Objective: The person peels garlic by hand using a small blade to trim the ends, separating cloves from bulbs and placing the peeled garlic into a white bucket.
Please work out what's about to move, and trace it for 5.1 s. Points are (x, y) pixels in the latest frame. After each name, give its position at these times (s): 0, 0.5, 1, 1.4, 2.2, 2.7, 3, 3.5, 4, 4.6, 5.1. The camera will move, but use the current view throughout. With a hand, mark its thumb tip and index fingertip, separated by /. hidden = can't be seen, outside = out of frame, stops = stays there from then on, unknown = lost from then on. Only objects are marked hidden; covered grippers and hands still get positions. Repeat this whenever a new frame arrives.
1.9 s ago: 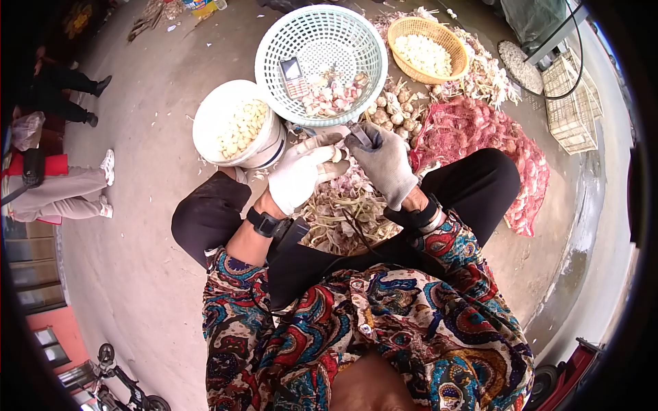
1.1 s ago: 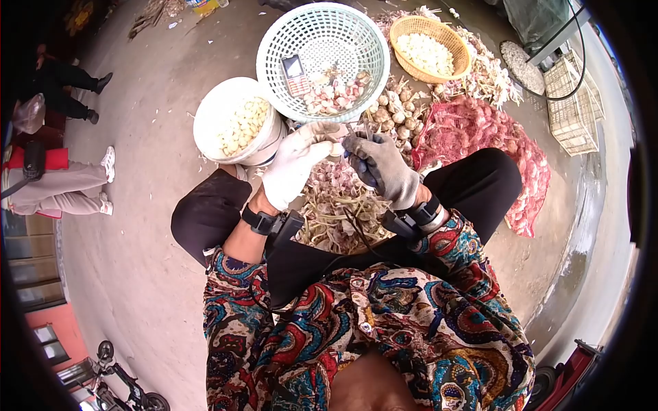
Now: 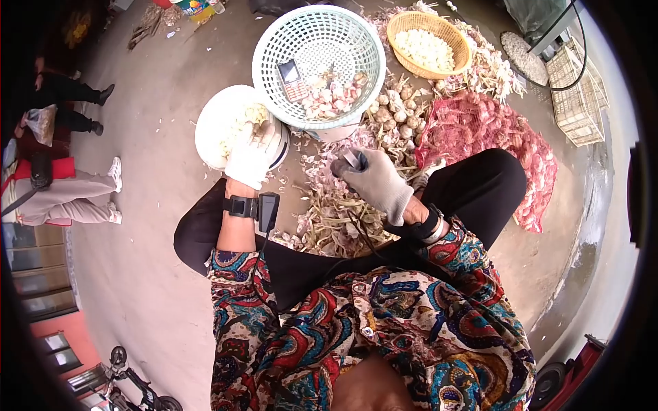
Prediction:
small blue-handled blade: (352, 158) (348, 170) (368, 122) (347, 128) (343, 134) (336, 142) (335, 150) (331, 157) (326, 162) (337, 163) (347, 137)
garlic clove: hidden hidden (340, 116) (325, 129) (325, 131) (323, 143) (323, 150) (320, 156) (320, 158) (318, 155) (303, 150)
left hand: (269, 123)/(278, 114) (330, 94)/(319, 95) (340, 117)/(340, 115) (321, 136)/(325, 123) (318, 137)/(321, 126) (320, 150)/(324, 133) (319, 159)/(325, 142) (315, 165)/(321, 148) (317, 167)/(322, 149) (312, 159)/(321, 148) (293, 149)/(303, 146)
right hand: (335, 167)/(345, 169) (346, 183)/(347, 169) (359, 129)/(362, 127) (338, 139)/(337, 146) (353, 125)/(352, 122) (342, 157)/(338, 143) (337, 161)/(336, 157) (332, 164)/(330, 162) (330, 167)/(329, 167) (329, 174)/(336, 167) (336, 144)/(340, 148)

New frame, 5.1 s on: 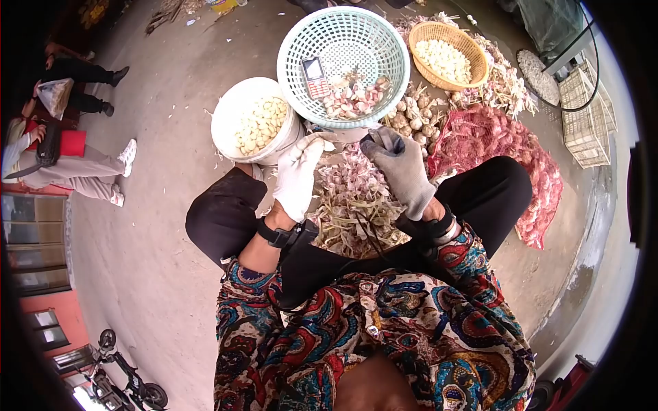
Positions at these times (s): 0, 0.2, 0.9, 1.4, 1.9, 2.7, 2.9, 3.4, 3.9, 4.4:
small blue-handled blade: (374, 138) (365, 146) (371, 138) (367, 144) (353, 153) (351, 168) (367, 149) (365, 145) (367, 143) (353, 159)
garlic clove: (329, 146) (338, 149) (344, 157) (344, 153) (336, 150) (333, 150) (318, 139) (343, 150) (330, 147) (334, 153)
left hand: (319, 144)/(329, 142) (329, 145)/(339, 145) (338, 153)/(345, 150) (341, 157)/(344, 147) (333, 154)/(339, 143) (326, 154)/(334, 144) (309, 144)/(317, 134) (338, 155)/(340, 144) (320, 151)/(334, 148) (328, 153)/(341, 158)
right hand: (363, 143)/(365, 148) (348, 155)/(360, 161) (355, 147)/(357, 149) (352, 151)/(360, 158) (358, 157)/(360, 156) (355, 163)/(353, 172) (353, 160)/(353, 162) (350, 156)/(351, 150) (356, 157)/(357, 157) (349, 171)/(356, 155)

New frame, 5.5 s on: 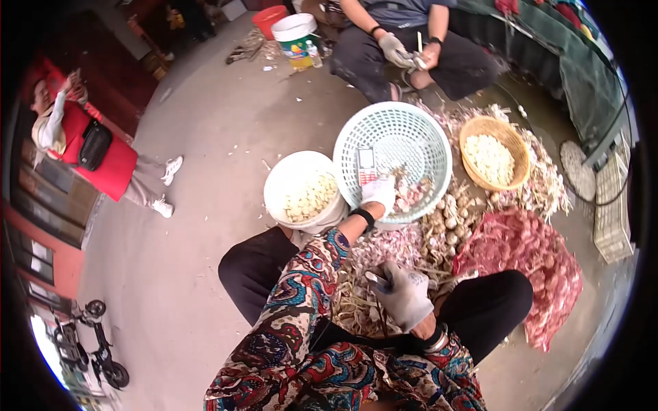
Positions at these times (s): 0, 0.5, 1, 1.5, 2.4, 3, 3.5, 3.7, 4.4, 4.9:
small blue-handled blade: (376, 279) (423, 238) (395, 221) (384, 214) (375, 211) (381, 227) (381, 244) (380, 246) (391, 242) (384, 246)
garlic clove: hidden hidden (383, 220) (374, 210) (380, 216) (370, 219) (374, 234) (375, 239) stops
left hand: (392, 185)/(388, 176) (395, 202)/(404, 194) (373, 222)/(380, 209) (363, 211)/(370, 199) (368, 220)/(376, 212) (367, 219)/(377, 215) (371, 240)/(377, 228) (372, 247)/(378, 232) stops
right hand: (370, 286)/(381, 275) (409, 240)/(417, 230) (382, 231)/(380, 229) (369, 227)/(373, 211) (371, 231)/(364, 210) (399, 227)/(406, 214) (380, 249)/(380, 247) (384, 251)/(380, 246) (399, 247)/(403, 237) (386, 252)/(383, 249)

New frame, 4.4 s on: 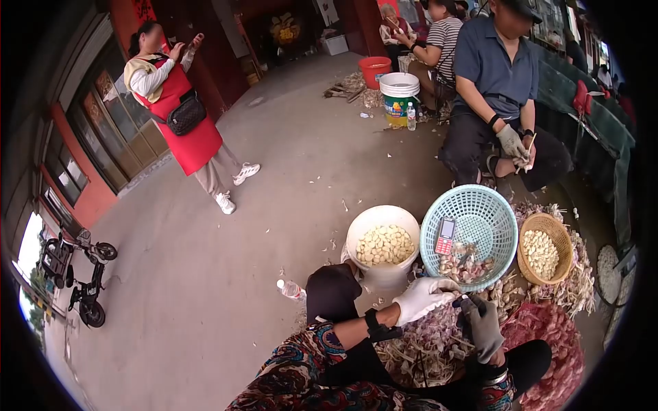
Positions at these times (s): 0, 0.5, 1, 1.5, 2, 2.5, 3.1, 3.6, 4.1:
garlic clove: (455, 295) (457, 297) (454, 299) (455, 299) (453, 303) (453, 295) (449, 304) (449, 307) (454, 295)
left hand: (453, 296)/(460, 290) (454, 299)/(459, 292) (450, 302)/(456, 295) (452, 302)/(456, 295) (450, 304)/(455, 298) (448, 298)/(456, 292) (443, 304)/(451, 301) (442, 310)/(450, 305) (452, 293)/(457, 290)
right hand: (470, 304)/(472, 299) (464, 304)/(459, 303) (463, 304)/(455, 303) (463, 306)/(457, 313) (461, 308)/(455, 313) (467, 302)/(461, 306) (460, 313)/(458, 317) (460, 311)/(458, 318) (465, 309)/(464, 315)

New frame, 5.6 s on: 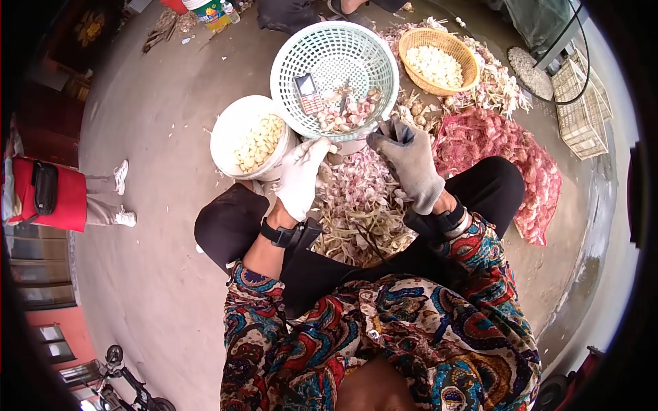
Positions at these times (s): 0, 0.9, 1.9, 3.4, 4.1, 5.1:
small blue-handled blade: (389, 129) (364, 154) (384, 138) (362, 165) (353, 169) (351, 166)
left hand: (328, 143)/(336, 148) (333, 147)/(338, 153) (249, 138)/(260, 135) (340, 179)/(348, 177) (341, 176)/(340, 168) (335, 173)/(341, 162)
right hand: (367, 139)/(374, 147) (345, 166)/(346, 161) (366, 146)/(372, 154) (348, 178)/(353, 172) (354, 173)/(359, 177) (354, 173)/(362, 172)

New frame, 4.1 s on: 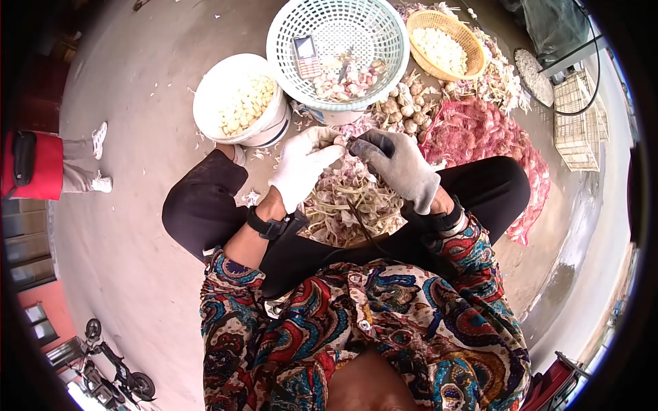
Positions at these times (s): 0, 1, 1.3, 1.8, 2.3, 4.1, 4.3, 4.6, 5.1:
small blue-handled blade: (355, 143) (354, 139) (354, 147) (360, 138) (354, 151) (400, 118) (394, 128) (354, 173) (360, 165)
left hand: (340, 149)/(340, 140) (335, 145)/(341, 134) (332, 154)/(339, 137) (331, 145)/(338, 133) (336, 151)/(341, 138) (327, 139)/(338, 127) (286, 129)/(291, 111) (303, 135)/(302, 133) (321, 139)/(310, 135)
right hand: (356, 148)/(359, 152) (356, 147)/(364, 147) (355, 156)/(364, 158) (361, 146)/(373, 152) (356, 151)/(362, 157) (381, 124)/(386, 130) (371, 135)/(375, 142) (352, 182)/(356, 176) (350, 169)/(357, 166)

